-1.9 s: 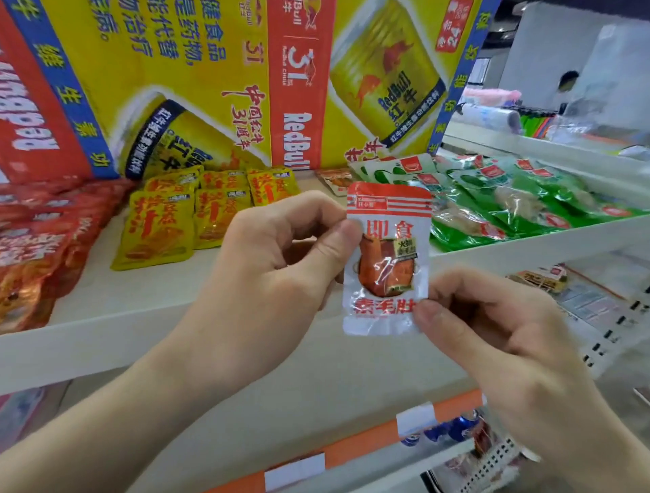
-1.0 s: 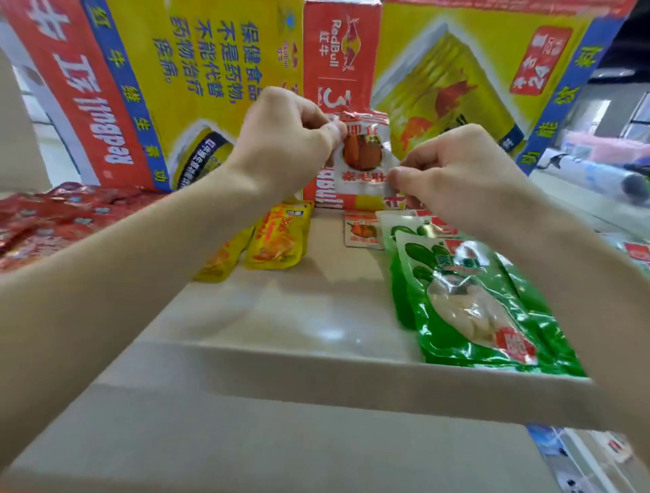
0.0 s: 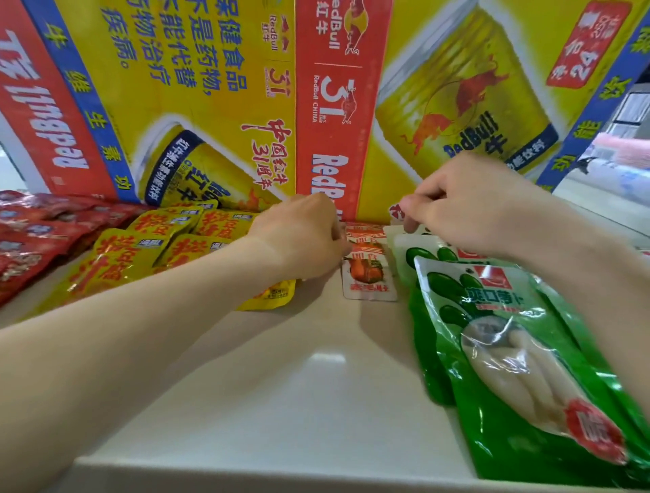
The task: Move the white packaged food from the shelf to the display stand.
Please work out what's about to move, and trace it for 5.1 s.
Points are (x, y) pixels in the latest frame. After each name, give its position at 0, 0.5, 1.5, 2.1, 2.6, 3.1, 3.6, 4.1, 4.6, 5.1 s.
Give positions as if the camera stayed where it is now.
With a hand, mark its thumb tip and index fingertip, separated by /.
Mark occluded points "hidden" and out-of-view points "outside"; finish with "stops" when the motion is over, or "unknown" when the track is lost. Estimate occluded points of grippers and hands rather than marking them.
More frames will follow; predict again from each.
white and red snack packet: (368, 270) (372, 266) (340, 270) (341, 272) (327, 278) (326, 278) (334, 273) (340, 270) stops
left hand: (353, 239)/(336, 257) (396, 276)/(396, 235) (374, 268)/(366, 239) unknown
right hand: (401, 198)/(420, 229) (412, 189)/(428, 216) (358, 243)/(356, 245) (329, 280)/(348, 278) (333, 290)/(316, 259) (324, 292)/(331, 287) (326, 279)/(353, 293) (325, 275)/(355, 285) (334, 275)/(364, 287) (337, 277)/(359, 285)

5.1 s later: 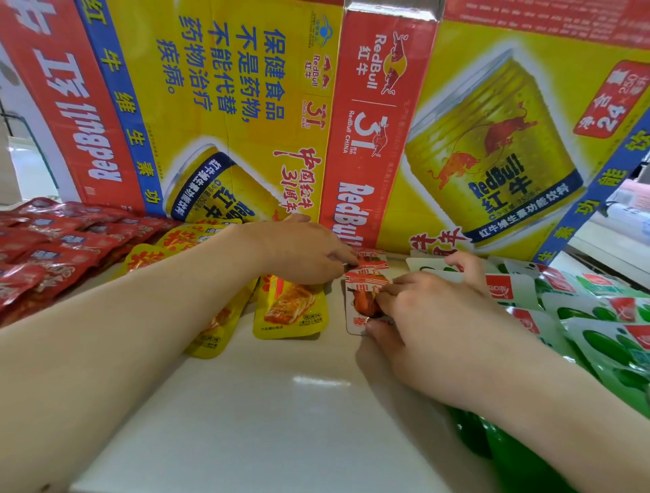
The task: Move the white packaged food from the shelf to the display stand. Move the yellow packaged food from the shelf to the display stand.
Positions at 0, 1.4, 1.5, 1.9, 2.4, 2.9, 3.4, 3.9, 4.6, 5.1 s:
left hand: (349, 262)/(364, 257) (280, 406)/(294, 279) (265, 448)/(281, 300) unknown
right hand: (364, 309)/(384, 317) (347, 396)/(406, 272) (350, 448)/(409, 301) unknown

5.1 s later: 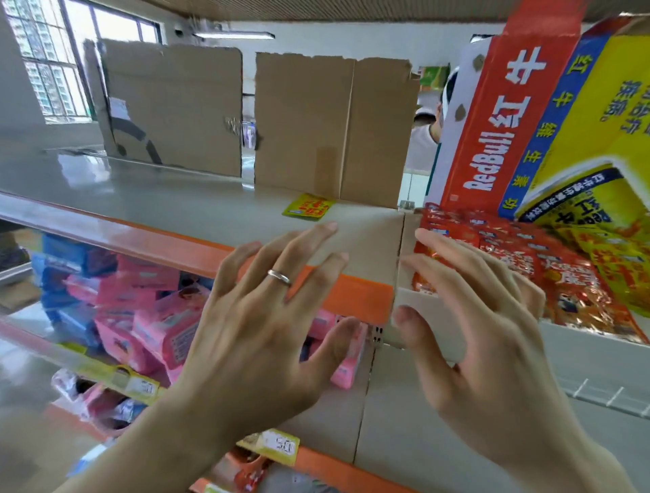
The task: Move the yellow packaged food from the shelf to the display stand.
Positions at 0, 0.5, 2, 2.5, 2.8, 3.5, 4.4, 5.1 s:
yellow tofu snack packet: (309, 207) (309, 207) (301, 177) (301, 164) (287, 187) (288, 170) (294, 166) (386, 183)
left hand: (350, 315)/(335, 261) (210, 228)/(219, 198) (275, 152)/(276, 154) (266, 136)/(264, 134) (269, 129)/(265, 161) (266, 147)/(265, 169) (250, 125)/(239, 148) (339, 118)/(318, 157)
right hand: (406, 306)/(401, 263) (260, 210)/(276, 194) (312, 142)/(314, 151) (300, 169)/(310, 186) (283, 171)/(295, 182) (259, 176)/(282, 179) (299, 186)/(300, 200) (398, 211)/(400, 236)

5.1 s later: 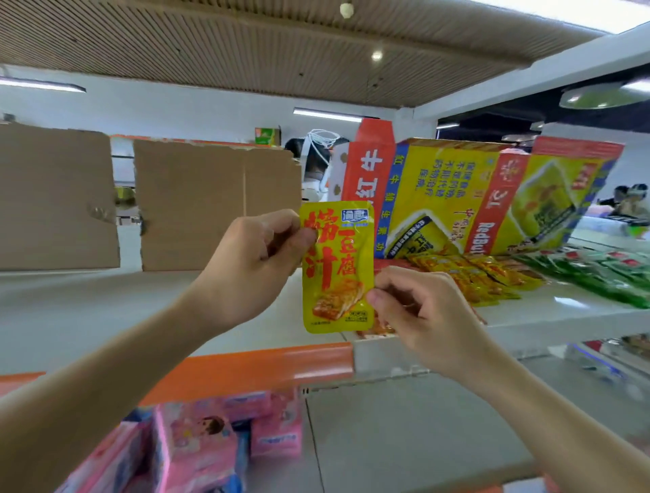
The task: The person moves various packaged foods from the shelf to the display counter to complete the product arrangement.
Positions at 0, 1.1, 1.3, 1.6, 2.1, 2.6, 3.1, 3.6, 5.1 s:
yellow tofu snack packet: (338, 266) (609, 362) (596, 339) (568, 326) (550, 303) (512, 274) (525, 281) (526, 282) (531, 281)
left hand: (311, 232)/(292, 260) (597, 325)/(567, 352) (586, 298)/(560, 330) (552, 291)/(546, 316) (527, 274)/(526, 297) (490, 252)/(483, 267) (511, 259)/(502, 267) (515, 258)/(503, 268) (532, 281)/(497, 274)
right hand: (366, 290)/(377, 309) (642, 390)/outside (627, 363)/(635, 384) (595, 348)/(610, 365) (576, 314)/(592, 333) (529, 273)/(548, 284) (545, 284)/(544, 291) (536, 278)/(548, 289) (529, 274)/(515, 257)

